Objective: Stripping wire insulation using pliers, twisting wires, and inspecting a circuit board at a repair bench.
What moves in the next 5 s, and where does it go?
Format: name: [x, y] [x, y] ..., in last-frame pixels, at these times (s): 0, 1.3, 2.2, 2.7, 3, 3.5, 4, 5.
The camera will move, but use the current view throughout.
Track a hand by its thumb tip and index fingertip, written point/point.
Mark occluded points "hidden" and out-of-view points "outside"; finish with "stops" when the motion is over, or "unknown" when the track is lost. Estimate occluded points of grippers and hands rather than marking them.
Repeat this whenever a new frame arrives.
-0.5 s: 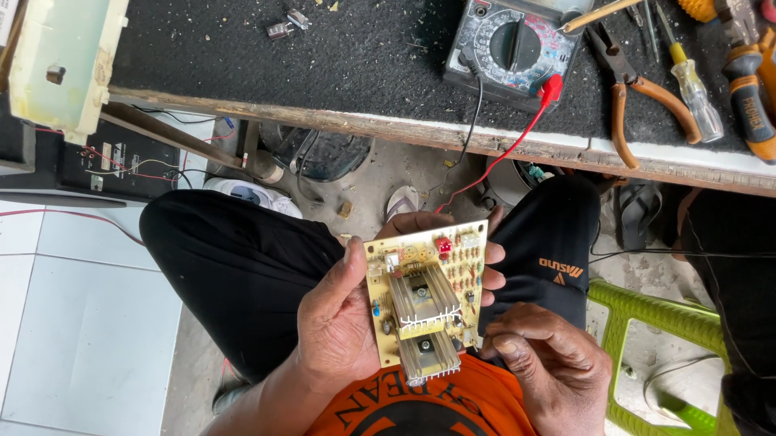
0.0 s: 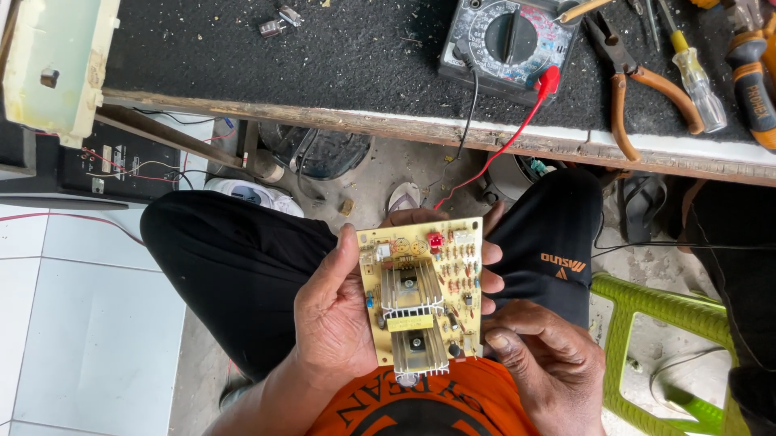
circuit board with heat sinks: [421, 293] [450, 313] [458, 315] [455, 317] stops
left hand: [350, 231]/[471, 229] [412, 287]/[482, 267] [434, 290]/[490, 273] [430, 286]/[485, 274] [437, 290]/[494, 278] [433, 288]/[495, 275] [437, 296]/[497, 278] [421, 254]/[488, 270]
right hand: [492, 333]/[487, 332] [489, 297]/[515, 281] [510, 295]/[511, 284] [499, 292]/[507, 281] [505, 299]/[507, 287] [498, 300]/[507, 290] [506, 297]/[509, 290] [531, 301]/[533, 291]

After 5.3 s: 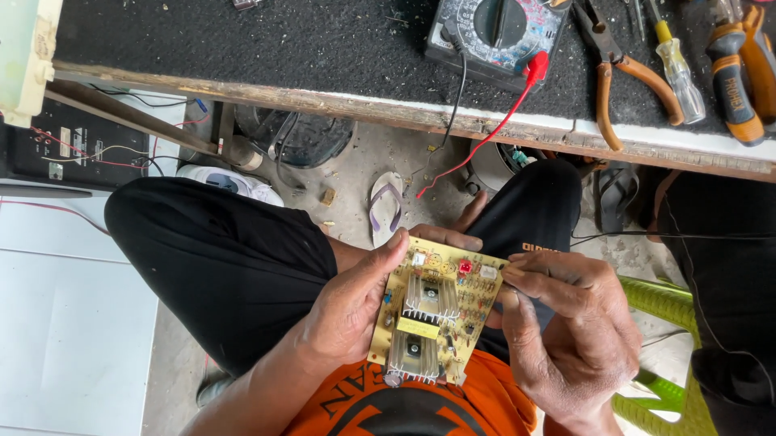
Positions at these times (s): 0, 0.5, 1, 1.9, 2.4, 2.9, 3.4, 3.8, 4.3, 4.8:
circuit board with heat sinks: [434, 310] [421, 286] [384, 276] [381, 299] [374, 310] [371, 309] [360, 307] [360, 305] [361, 301] [363, 298]
orange-handled cutting pliers: [616, 67] [616, 67] [613, 69] [513, 331] [482, 336] [477, 341] [474, 342] [471, 341] [472, 340] [470, 332]
left hand: [403, 234]/[473, 246] [390, 253]/[455, 225] [409, 297]/[430, 221] [409, 301]/[422, 250] [414, 292]/[424, 252] [405, 288]/[416, 252] [397, 287]/[404, 258] [394, 287]/[401, 254] [393, 292]/[407, 256] [387, 289]/[407, 253]
right hand: [517, 290]/[517, 279] [629, 167]/[637, 166] [602, 82]/[628, 62] [488, 349]/[477, 319] [456, 348]/[451, 317] [454, 357]/[453, 316] [452, 354]/[448, 326] [444, 351]/[443, 324] [445, 347]/[443, 320] [448, 338]/[442, 313]

